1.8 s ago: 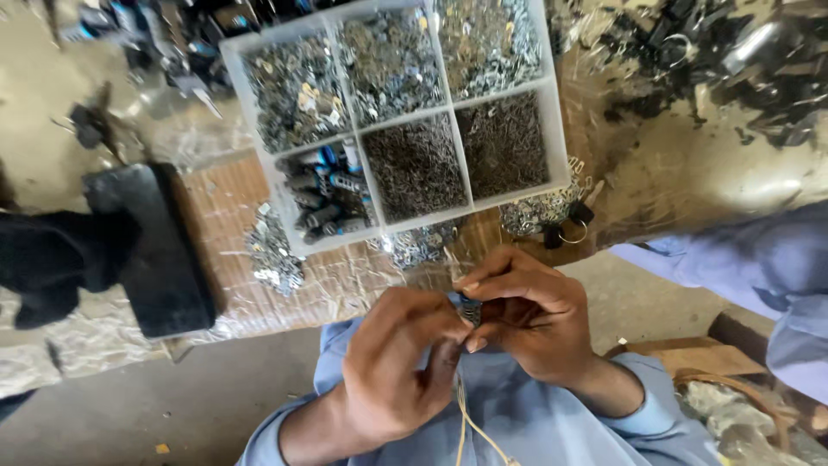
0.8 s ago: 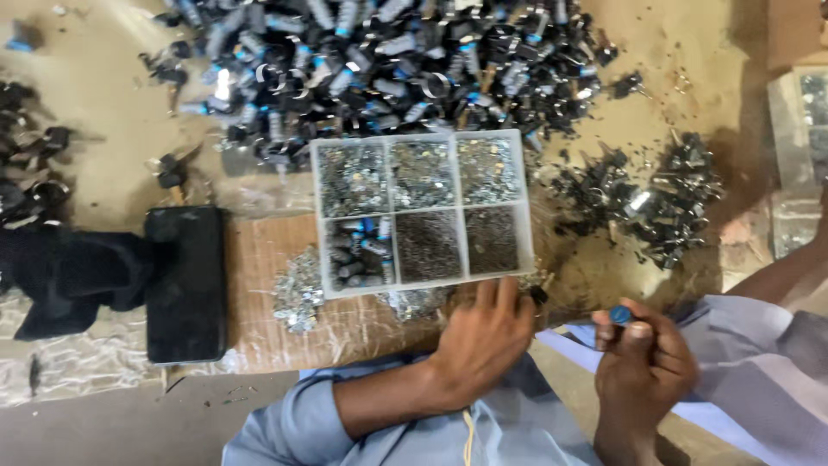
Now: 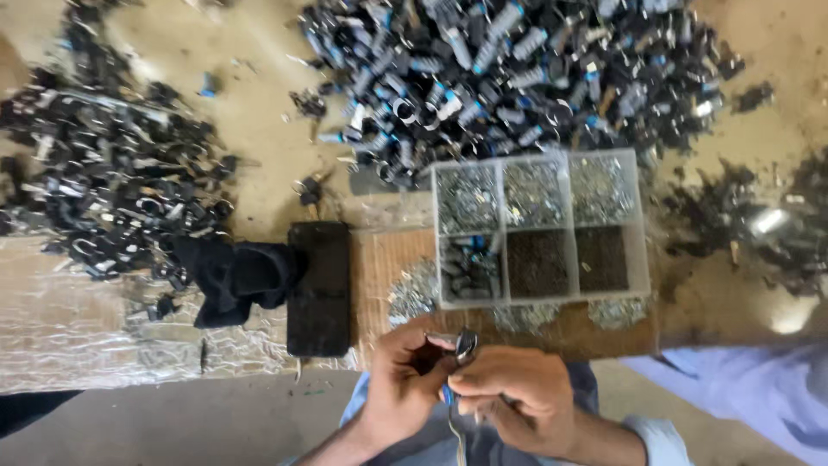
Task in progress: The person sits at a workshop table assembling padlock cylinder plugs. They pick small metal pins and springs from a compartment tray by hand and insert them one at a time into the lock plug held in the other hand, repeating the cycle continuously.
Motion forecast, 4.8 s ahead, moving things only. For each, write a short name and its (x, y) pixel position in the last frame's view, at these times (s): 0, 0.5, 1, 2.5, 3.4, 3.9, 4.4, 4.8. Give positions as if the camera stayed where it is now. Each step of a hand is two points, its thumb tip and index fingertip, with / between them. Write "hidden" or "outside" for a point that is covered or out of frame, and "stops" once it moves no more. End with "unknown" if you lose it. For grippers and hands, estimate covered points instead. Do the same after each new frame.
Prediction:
grey lock plug with blue cap: (449, 392) (545, 375) hidden hidden hidden hidden hidden hidden
pair of black-headed keys on a ring: (462, 346) (551, 360) hidden hidden hidden hidden hidden hidden
left hand: (450, 353)/(446, 352) (539, 365)/(539, 361) (448, 297)/(443, 271) (546, 270)/(546, 254) (538, 279)/(524, 279) (529, 267)/(529, 258) (550, 266)/(551, 257) (553, 270)/(549, 263)
right hand: (475, 395)/(462, 379) (562, 371)/(557, 356) (482, 279)/(482, 264) (554, 283)/(567, 251) (555, 285)/(560, 262) (559, 278)/(572, 242) (558, 283)/(571, 252) (554, 285)/(563, 261)

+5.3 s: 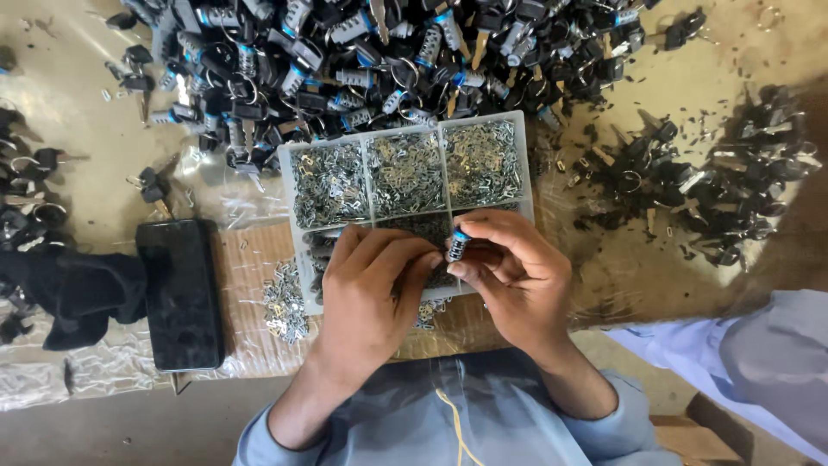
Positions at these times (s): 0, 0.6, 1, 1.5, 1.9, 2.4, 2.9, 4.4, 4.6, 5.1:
left hand: (425, 256)/(424, 248) (432, 262)/(434, 251) (440, 263)/(438, 251) (429, 260)/(427, 254) (429, 261)/(428, 248) (424, 257)/(425, 243) (441, 264)/(431, 254) (427, 259)/(416, 241) (418, 256)/(422, 238) (421, 254)/(423, 241)
right hand: (456, 264)/(467, 224) (454, 271)/(466, 232) (458, 269)/(463, 237) (451, 272)/(459, 239) (452, 271)/(458, 241) (453, 269)/(464, 226) (454, 273)/(461, 249) (450, 269)/(458, 237) (453, 261)/(463, 224) (452, 264)/(466, 231)

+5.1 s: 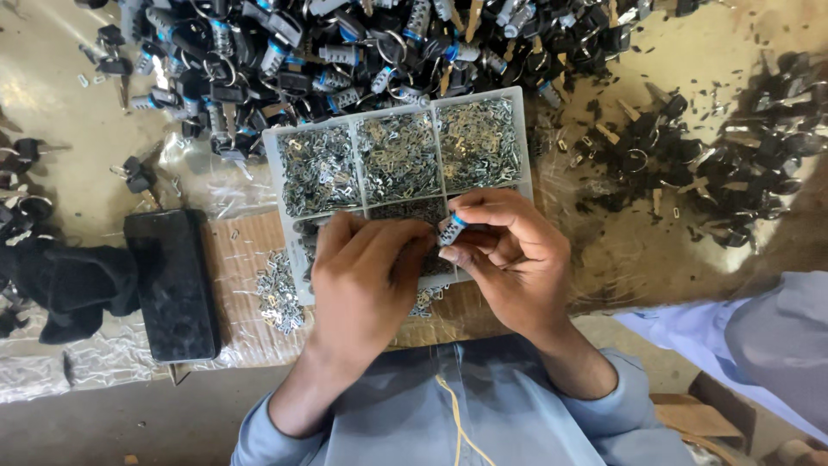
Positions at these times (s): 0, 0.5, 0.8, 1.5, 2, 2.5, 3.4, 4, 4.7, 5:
grey lock plug with blue cap: (452, 229) (453, 242) (453, 231) (447, 238) (543, 309) (536, 380) (590, 283) (422, 406) (397, 392) (400, 380)
left hand: (417, 240)/(418, 226) (436, 248)/(412, 240) (413, 242)/(409, 224) (416, 254)/(403, 241) (433, 248)/(442, 233) (614, 107)/(621, 99) (476, 331)/(486, 313) (351, 357)/(349, 336) (356, 344)/(318, 306) (362, 355)/(323, 315)
right hand: (449, 250)/(463, 215) (449, 254)/(466, 234) (449, 248)/(466, 216) (451, 249)/(454, 225) (532, 331)/(557, 299) (524, 396)/(547, 376) (579, 304)/(614, 282) (435, 425)/(424, 387) (401, 412)/(391, 377) (407, 402)/(398, 367)

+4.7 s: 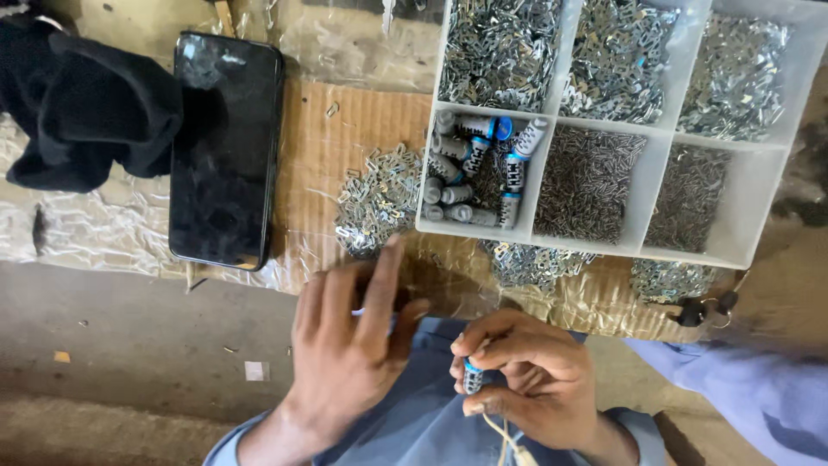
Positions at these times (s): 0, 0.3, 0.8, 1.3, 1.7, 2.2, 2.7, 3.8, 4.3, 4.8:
grey lock plug with blue cap: (474, 375) (475, 362) (500, 352) (472, 364) (520, 380) (571, 375) (582, 383) (644, 380) (650, 393) (591, 385)
left hand: (429, 304)/(400, 244) (429, 319)/(401, 258) (461, 358)/(474, 348) (457, 367)/(446, 332) (416, 351)/(429, 341) (575, 387)/(597, 375) (575, 349)/(604, 308) (529, 363)/(536, 349) (471, 299)/(481, 282) (479, 295)/(488, 281)
right hand: (469, 400)/(474, 356) (475, 390)/(481, 345) (498, 377)/(509, 332) (471, 391)/(472, 348) (518, 402)/(527, 352) (559, 397)/(575, 355) (569, 398)/(588, 363) (631, 401)/(658, 369) (638, 414)/(665, 384) (577, 405)/(602, 369)

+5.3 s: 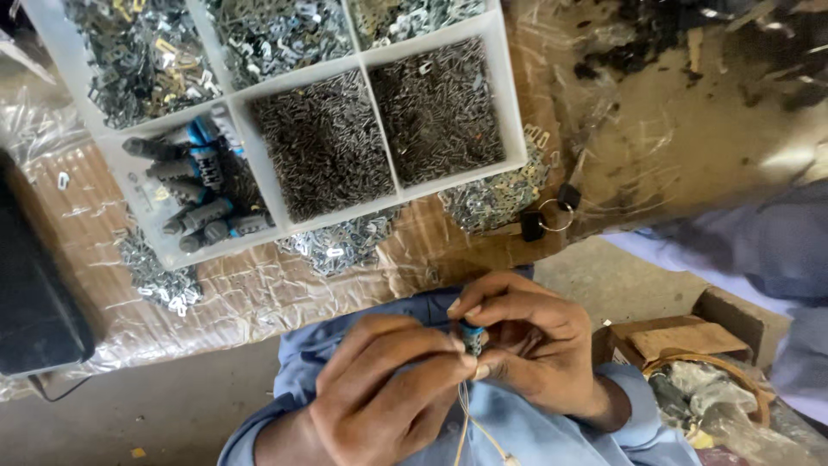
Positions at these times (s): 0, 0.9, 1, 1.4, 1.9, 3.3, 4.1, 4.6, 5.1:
grey lock plug with blue cap: (474, 339) (458, 335) (449, 334) (432, 354) (451, 341) (521, 340) (456, 322) (516, 311) (492, 268)
pair of black-headed keys on a ring: (550, 214) (550, 214) (550, 214) (550, 214) (550, 214) (550, 214) (550, 214) (550, 214) (421, 292)
left hand: (464, 356)/(453, 354) (359, 333)/(368, 323) (385, 350)/(393, 339) (424, 381)/(410, 357) (364, 326)/(363, 311) (444, 290)/(434, 265) (417, 340)/(404, 333) (470, 318)/(472, 282) (377, 275)/(381, 269)
right hand: (477, 366)/(473, 314) (460, 357)/(460, 303) (454, 357)/(450, 307) (442, 386)/(428, 347) (453, 363)/(450, 312) (521, 363)/(523, 313) (457, 349)/(461, 305) (538, 333)/(522, 295) (506, 279)/(490, 258)

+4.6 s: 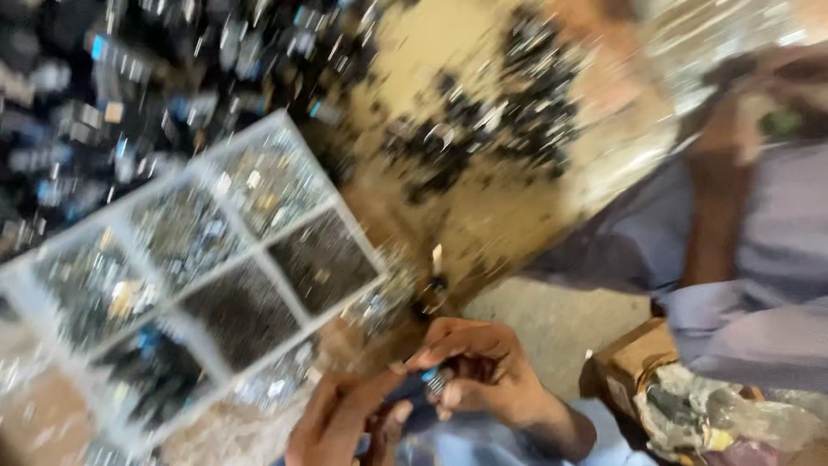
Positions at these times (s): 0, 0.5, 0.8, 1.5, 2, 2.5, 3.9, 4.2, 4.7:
grey lock plug with blue cap: (435, 381) (411, 352) (341, 447) (291, 397) hidden hidden hidden hidden hidden
pair of black-headed keys on a ring: (431, 295) (366, 392) (333, 441) hidden hidden hidden hidden hidden hidden
grey lock plug with blue cap: hidden hidden hidden hidden hidden (249, 327) (252, 270) stops
left hand: (410, 400)/(399, 369) (319, 392)/(323, 386) (319, 430)/(306, 438) (243, 454)/(239, 437) (181, 339)/(156, 311) (224, 365)/(204, 351) (253, 298)/(240, 289) stops
right hand: (454, 392)/(436, 366) (423, 357)/(408, 344) (349, 424)/(334, 414) (402, 403)/(375, 341) (218, 312)/(190, 284) (276, 312)/(239, 291) (269, 285)/(235, 249) (269, 283)/(240, 245) (267, 280)/(245, 243)

